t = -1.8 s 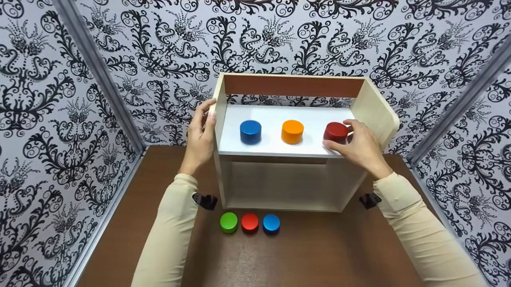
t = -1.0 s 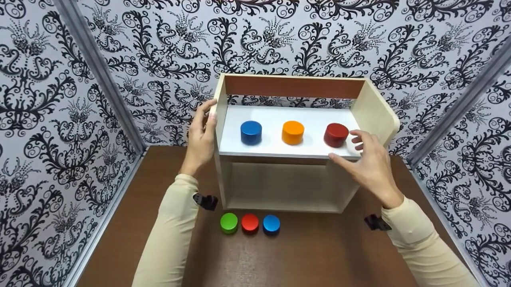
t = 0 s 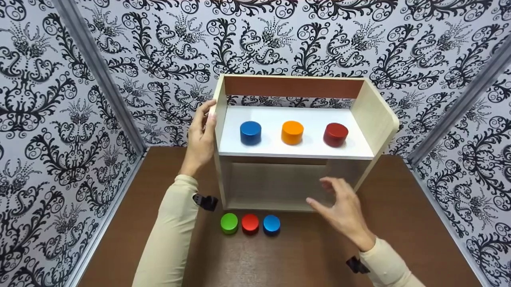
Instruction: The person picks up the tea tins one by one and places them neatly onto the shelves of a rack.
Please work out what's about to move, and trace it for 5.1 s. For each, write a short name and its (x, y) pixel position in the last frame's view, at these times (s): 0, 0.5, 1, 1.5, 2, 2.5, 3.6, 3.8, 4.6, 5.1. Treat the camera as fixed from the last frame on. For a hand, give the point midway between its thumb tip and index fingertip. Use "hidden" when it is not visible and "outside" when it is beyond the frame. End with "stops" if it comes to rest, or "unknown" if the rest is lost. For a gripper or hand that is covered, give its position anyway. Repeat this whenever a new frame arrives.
blue round tea tin: (271, 224) (271, 224) (271, 224) (271, 224) (271, 224) (274, 222) (315, 195) stops
right hand: (316, 194) (298, 214) (283, 227) (275, 230) (268, 229) (272, 224) (316, 197) (316, 198) (318, 201) (321, 203)

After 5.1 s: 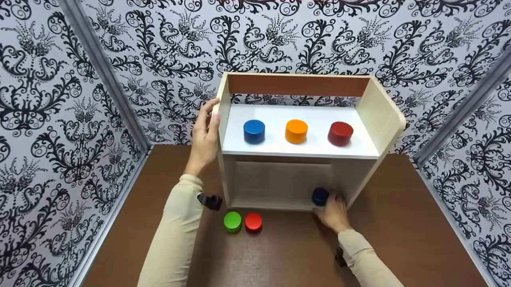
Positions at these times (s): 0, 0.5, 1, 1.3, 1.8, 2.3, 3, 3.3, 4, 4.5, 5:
red round tea tin: (253, 222) (253, 222) (253, 222) (253, 222) (253, 222) (253, 222) (274, 205) (286, 196) stops
right hand: (325, 202) (315, 205) (284, 216) (269, 222) (258, 225) (253, 226) (274, 208) (285, 199) (289, 197) stops

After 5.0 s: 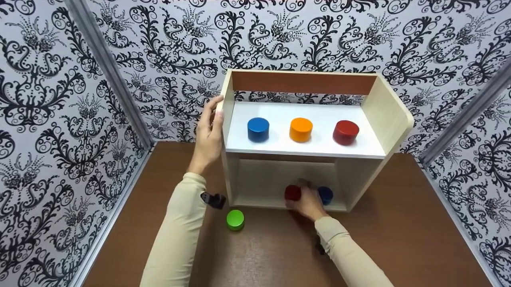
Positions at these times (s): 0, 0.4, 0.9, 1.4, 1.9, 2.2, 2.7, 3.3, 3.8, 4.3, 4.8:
green round tea tin: (236, 219) (236, 219) (236, 219) (236, 219) (236, 219) (236, 219) (236, 219) (235, 220) (239, 217) (253, 200) (253, 194)
right hand: (293, 194) (293, 190) (284, 197) (267, 205) (251, 217) (243, 222) (237, 224) (233, 222) (239, 219) (251, 202) (253, 194)

